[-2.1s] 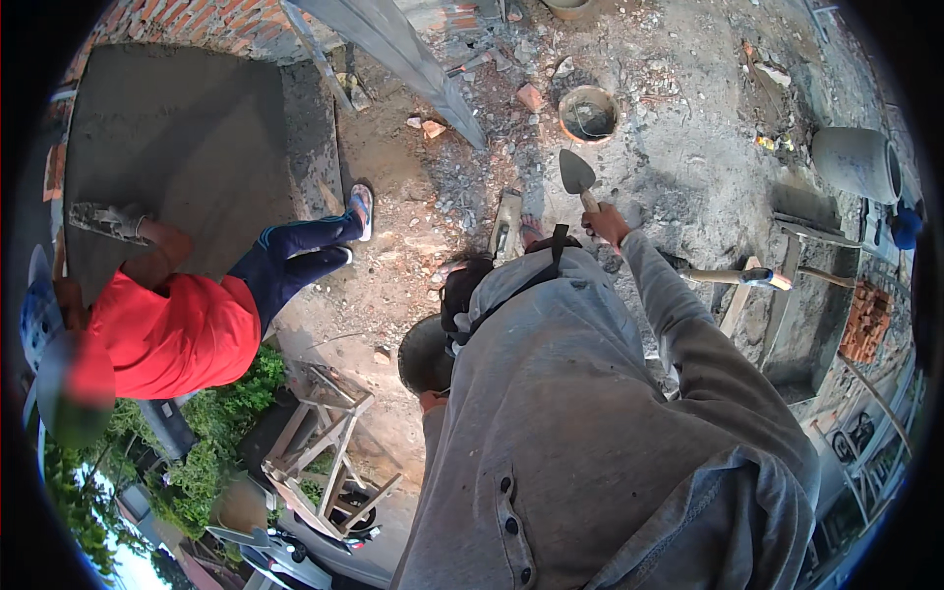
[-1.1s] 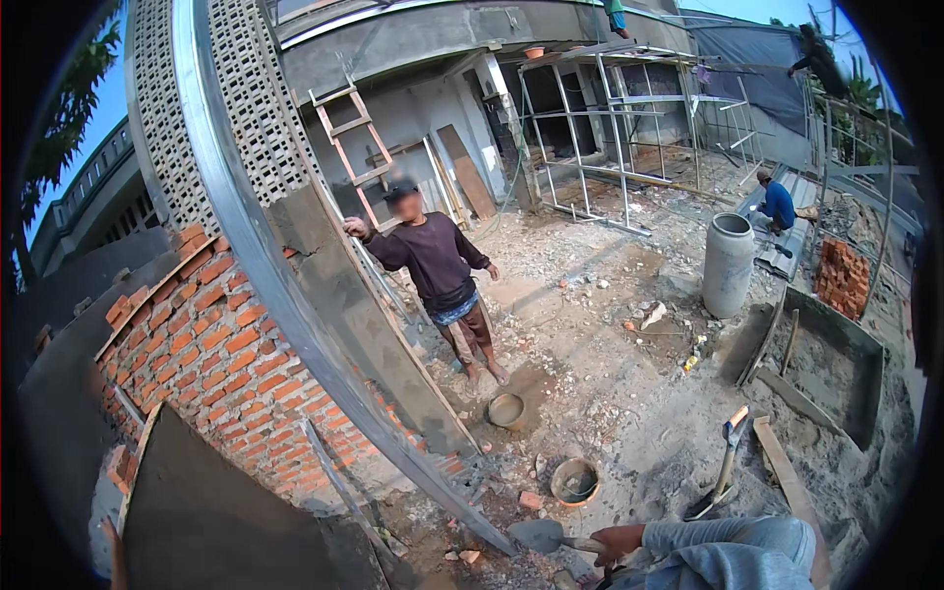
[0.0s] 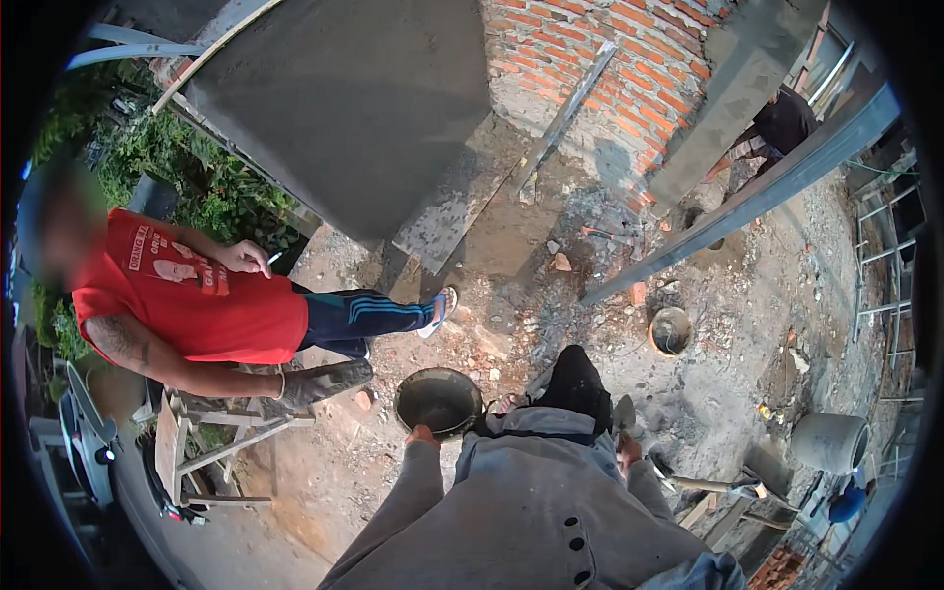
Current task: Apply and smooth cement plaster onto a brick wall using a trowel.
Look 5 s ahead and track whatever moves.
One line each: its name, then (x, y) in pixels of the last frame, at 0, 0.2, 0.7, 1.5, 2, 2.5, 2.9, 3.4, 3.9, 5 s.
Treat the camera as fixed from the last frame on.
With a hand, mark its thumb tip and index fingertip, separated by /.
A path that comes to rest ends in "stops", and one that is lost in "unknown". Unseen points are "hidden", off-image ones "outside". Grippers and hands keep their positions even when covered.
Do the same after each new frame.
pointed steel trowel with wooden handle: (625, 420) (614, 348) (562, 199) (501, 146) (491, 148) (508, 134) (495, 128) (495, 146) (492, 155) (513, 141)
dark cement-stained mortar bucket: (438, 403) (426, 416) (427, 353) (430, 207) (455, 175) (461, 169) (465, 170) (480, 169) (488, 162) (480, 140)
left hand: (426, 436)/(419, 433) (431, 454)/(421, 449) (395, 385)/(385, 384) (417, 211)/(417, 215) (448, 177)/(446, 185) (456, 172)/(458, 180) (461, 173)/(463, 181) (466, 175)/(458, 178) (463, 165)/(460, 164) (450, 131)/(448, 129)
right hand: (616, 427)/(615, 440) (616, 362)/(614, 372) (535, 210)/(534, 212) (495, 155)/(497, 156) (491, 151)/(493, 155) (504, 139)/(504, 143) (495, 133)/(493, 136) (505, 151)/(505, 144) (502, 159)/(505, 160) (498, 147)/(509, 153)

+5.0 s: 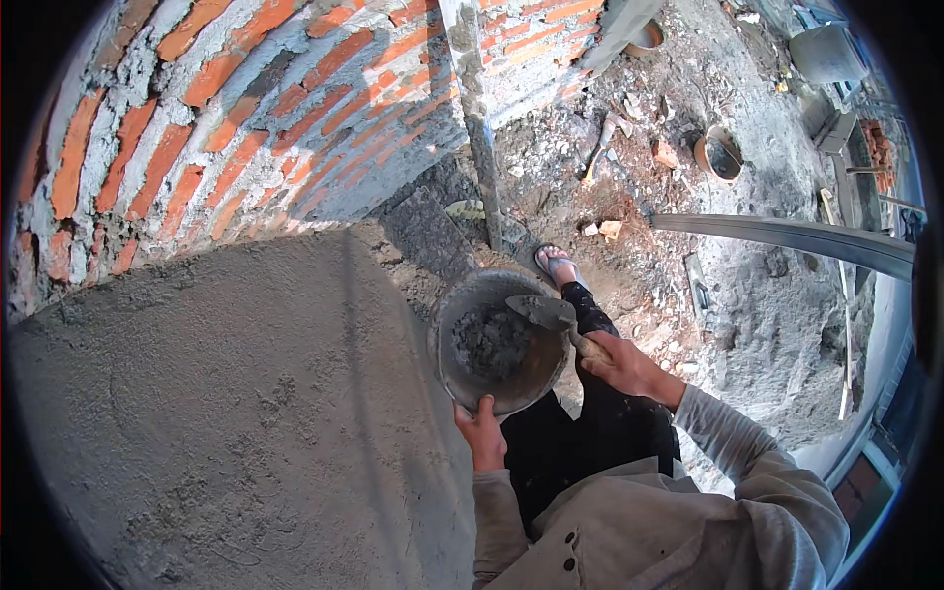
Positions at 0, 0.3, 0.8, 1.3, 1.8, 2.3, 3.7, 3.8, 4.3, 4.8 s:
pointed steel trowel with wooden handle: (558, 320) (652, 298) (743, 293) (676, 409) (663, 423) (765, 388) (803, 213) (781, 187) (710, 177) (722, 170)
dark cement-stained mortar bucket: (500, 341) (542, 344) (600, 410) (587, 470) (641, 421) (732, 366) (801, 225) (787, 212) (739, 202) (748, 178)
left hand: (487, 396)/(463, 381) (510, 400)/(493, 379) (569, 473)/(499, 409) (556, 539)/(487, 485) (598, 507)/(549, 450) (706, 397)/(710, 330) (811, 254)/(792, 221) (799, 246)/(780, 217) (760, 232)/(764, 223) (769, 201)/(759, 192)
right hand: (585, 365)/(586, 341) (640, 355)/(642, 333) (708, 380)/(708, 332) (727, 435)/(729, 388) (695, 455)/(690, 421) (754, 440)/(749, 415) (810, 236)/(807, 232) (791, 206)/(787, 205) (724, 190)/(722, 190) (737, 174)/(739, 182)

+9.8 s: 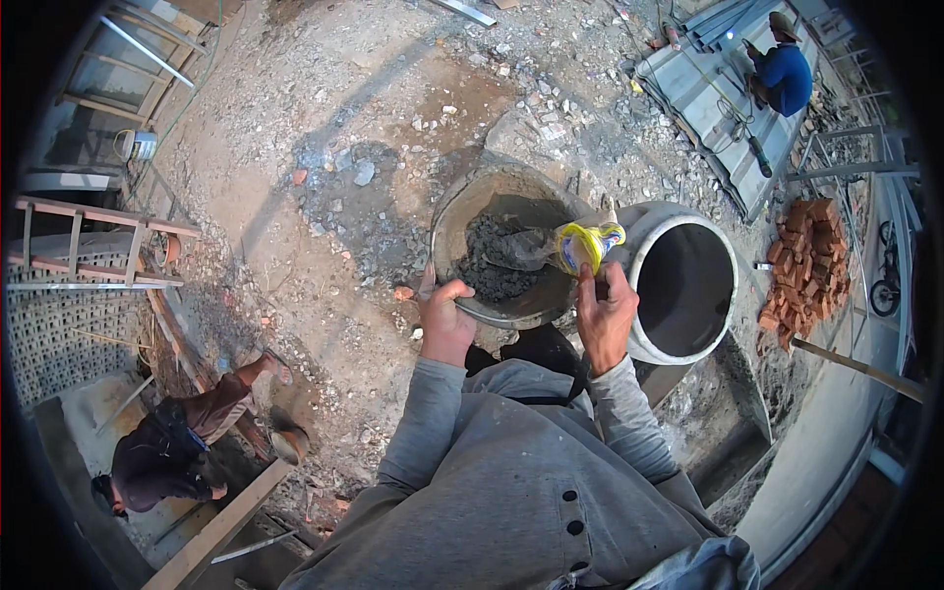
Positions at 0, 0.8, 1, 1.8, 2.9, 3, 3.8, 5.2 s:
pointed steel trowel with wooden handle: (534, 249) (536, 215) (516, 224) (436, 313) (334, 555) (334, 558) outside outside
dark cement-stained mortar bucket: (509, 246) (500, 229) (484, 244) (405, 351) (339, 566) (340, 569) outside outside
small yellow-rimmed plastic cup: (581, 248) (660, 202) (697, 230) hidden hidden hidden hidden hidden
left hand: (468, 292)/(449, 243) (471, 287)/(446, 249) (462, 303)/(437, 267) (416, 394)/(375, 375) (360, 569)/(363, 575) (361, 572)/(364, 578) outside outside
right hand: (589, 271)/(598, 285) (666, 216)/(667, 232) (700, 237)/(699, 251) (457, 291)/(434, 281) (322, 547)/(319, 540) (325, 549)/(322, 543) outside outside

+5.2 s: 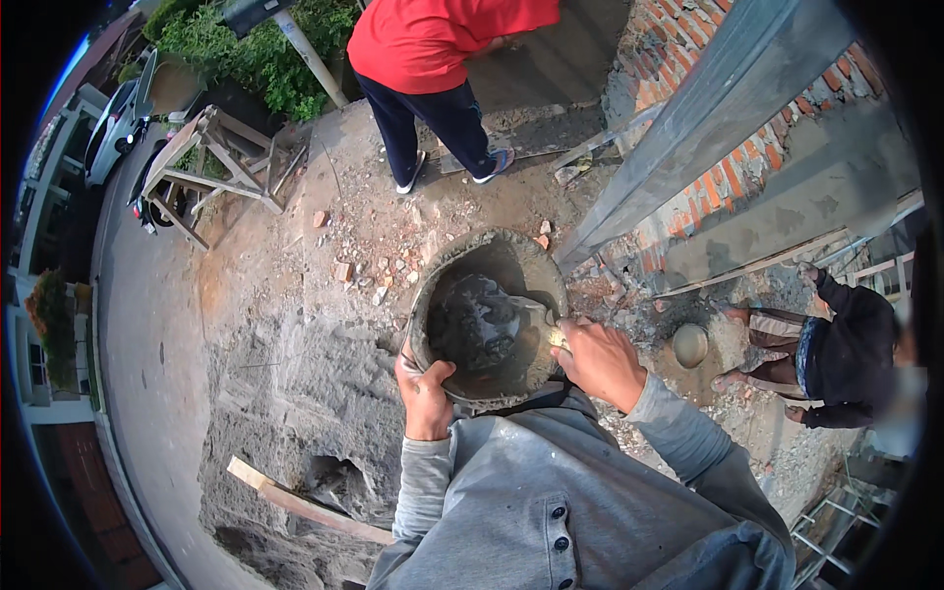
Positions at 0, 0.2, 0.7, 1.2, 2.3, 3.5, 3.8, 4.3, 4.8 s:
pointed steel trowel with wooden handle: (528, 313) (505, 280) (398, 181) (426, 141) (536, 55) (482, 65) (505, 38) (488, 55) (488, 80)
dark cement-stained mortar bucket: (488, 317) (482, 274) (404, 169) (420, 126) (546, 37) (490, 30) (491, 25) (493, 29) (491, 37)
left hand: (448, 371)/(433, 322) (438, 312)/(435, 267) (356, 193)/(369, 161) (376, 136)/(395, 109) (509, 41)/(519, 26) (456, 36)/(468, 21) (452, 34)/(461, 18) (456, 38)/(466, 22) (452, 43)/(465, 28)
right hand: (555, 347)/(566, 323) (519, 310)/(527, 302) (399, 205)/(406, 207) (432, 166)/(438, 158) (541, 58)/(547, 74) (491, 67)/(494, 78) (510, 45)/(508, 50) (502, 60)/(504, 69) (494, 91)/(501, 99)

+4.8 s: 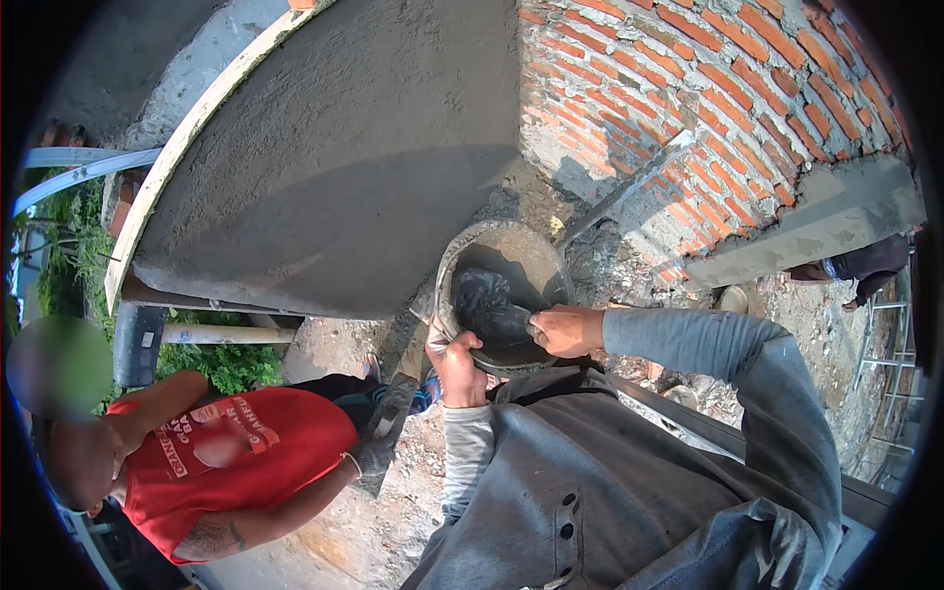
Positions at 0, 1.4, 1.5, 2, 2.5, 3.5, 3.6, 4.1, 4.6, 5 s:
pointed steel trowel with wooden handle: (516, 323) (472, 289) (479, 284) (463, 289) (471, 316) (463, 295) (479, 291) (474, 324) (478, 284) (503, 221)
dark cement-stained mortar bucket: (504, 295) (450, 295) (452, 293) (447, 301) (454, 298) (454, 289) (454, 285) (459, 294) (469, 264) (494, 222)
left hand: (474, 342)/(457, 297) (424, 339)/(402, 295) (424, 337)/(403, 292) (420, 339)/(401, 298) (424, 337)/(406, 293) (423, 333)/(408, 290) (422, 331)/(407, 290) (429, 327)/(416, 282) (432, 295)/(417, 250) (454, 250)/(441, 212)
right hand: (543, 342)/(547, 337) (492, 310)/(501, 305) (489, 307)/(500, 299) (486, 318)/(495, 309) (492, 328)/(497, 321) (482, 313)/(493, 307) (489, 313)/(500, 305) (490, 330)/(493, 332) (506, 299)/(506, 298) (527, 241)/(520, 246)

